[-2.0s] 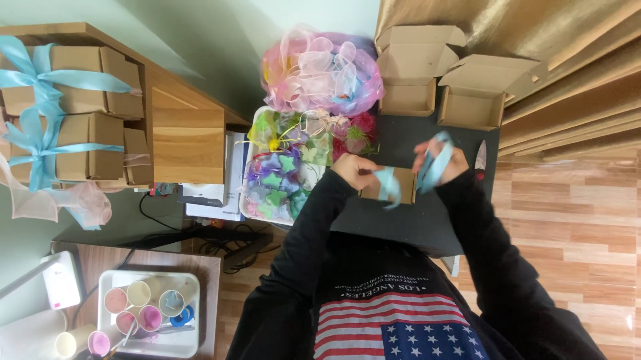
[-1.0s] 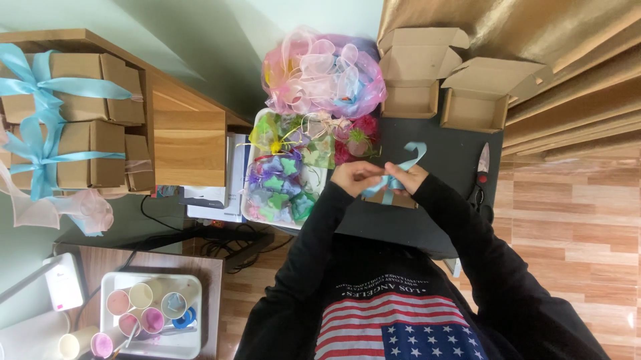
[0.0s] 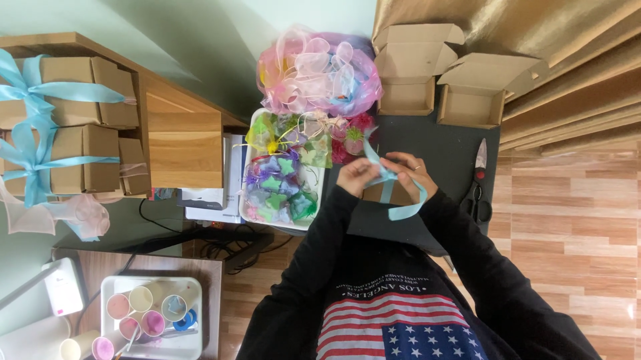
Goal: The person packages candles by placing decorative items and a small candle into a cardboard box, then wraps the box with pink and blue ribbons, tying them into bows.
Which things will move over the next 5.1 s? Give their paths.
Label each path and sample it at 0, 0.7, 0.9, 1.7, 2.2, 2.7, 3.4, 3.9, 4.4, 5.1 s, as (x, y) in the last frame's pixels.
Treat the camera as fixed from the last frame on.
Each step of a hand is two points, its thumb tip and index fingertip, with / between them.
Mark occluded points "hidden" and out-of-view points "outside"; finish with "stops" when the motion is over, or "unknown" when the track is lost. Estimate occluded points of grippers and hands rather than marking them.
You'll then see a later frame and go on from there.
left hand: (377, 171)/(380, 167) (349, 174)/(332, 155) (351, 173)/(322, 151) (365, 172)/(359, 173) (346, 173)/(341, 178) (373, 186)/(365, 165) (387, 181)/(393, 178) (375, 178)/(381, 181) (379, 172)/(386, 170) (372, 168)/(374, 167)
right hand: (402, 176)/(382, 165) (431, 173)/(429, 175) (444, 169)/(464, 164) (417, 174)/(416, 171) (414, 186)/(415, 185) (413, 186)/(414, 189) (417, 181)/(408, 180) (415, 184)/(412, 187) (416, 175)/(408, 173) (404, 176)/(402, 175)

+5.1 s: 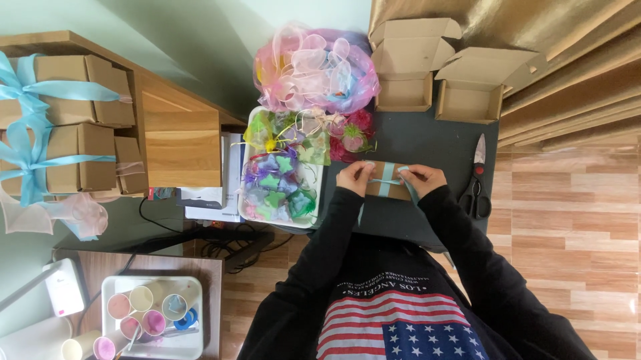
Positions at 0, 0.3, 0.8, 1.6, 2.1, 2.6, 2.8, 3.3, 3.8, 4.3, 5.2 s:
left hand: (370, 165)/(371, 164) (379, 170)/(382, 165) (385, 172)/(380, 169) (388, 178)/(383, 168) (385, 175)/(382, 172) (386, 180)/(382, 175) (384, 176)/(382, 173) (384, 172)/(379, 171) (383, 171)/(378, 169) (382, 172)/(378, 171) (371, 160)/(366, 158)
right hand: (402, 172)/(400, 172) (400, 171)/(397, 167) (395, 172)/(401, 170) (389, 180)/(384, 172) (392, 171)/(386, 165) (392, 170)/(399, 166) (390, 176)/(389, 175) (387, 184)/(390, 171) (381, 186)/(381, 181) (382, 183)/(383, 179) (396, 205)/(398, 201)

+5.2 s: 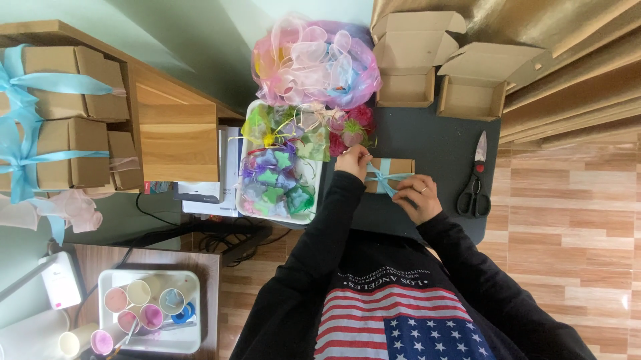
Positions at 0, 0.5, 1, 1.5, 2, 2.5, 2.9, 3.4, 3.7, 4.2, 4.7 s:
left hand: (370, 156)/(365, 154) (369, 153)/(364, 152) (374, 154)/(362, 141) (383, 190)/(372, 190) (370, 183)/(365, 181) (385, 182)/(373, 178) (377, 177)/(368, 178) (384, 197)/(368, 195) (384, 204)/(375, 200) (388, 198)/(376, 201) (378, 185)/(383, 163)
right hand: (395, 201)/(397, 197) (396, 203)/(397, 201) (403, 197)/(402, 190) (391, 200)/(389, 185) (394, 194)/(397, 186) (379, 157)/(381, 140) (394, 144)/(396, 137) (385, 166)/(386, 158) (388, 166)/(385, 158) (385, 163)/(389, 154) (398, 202)/(395, 152)

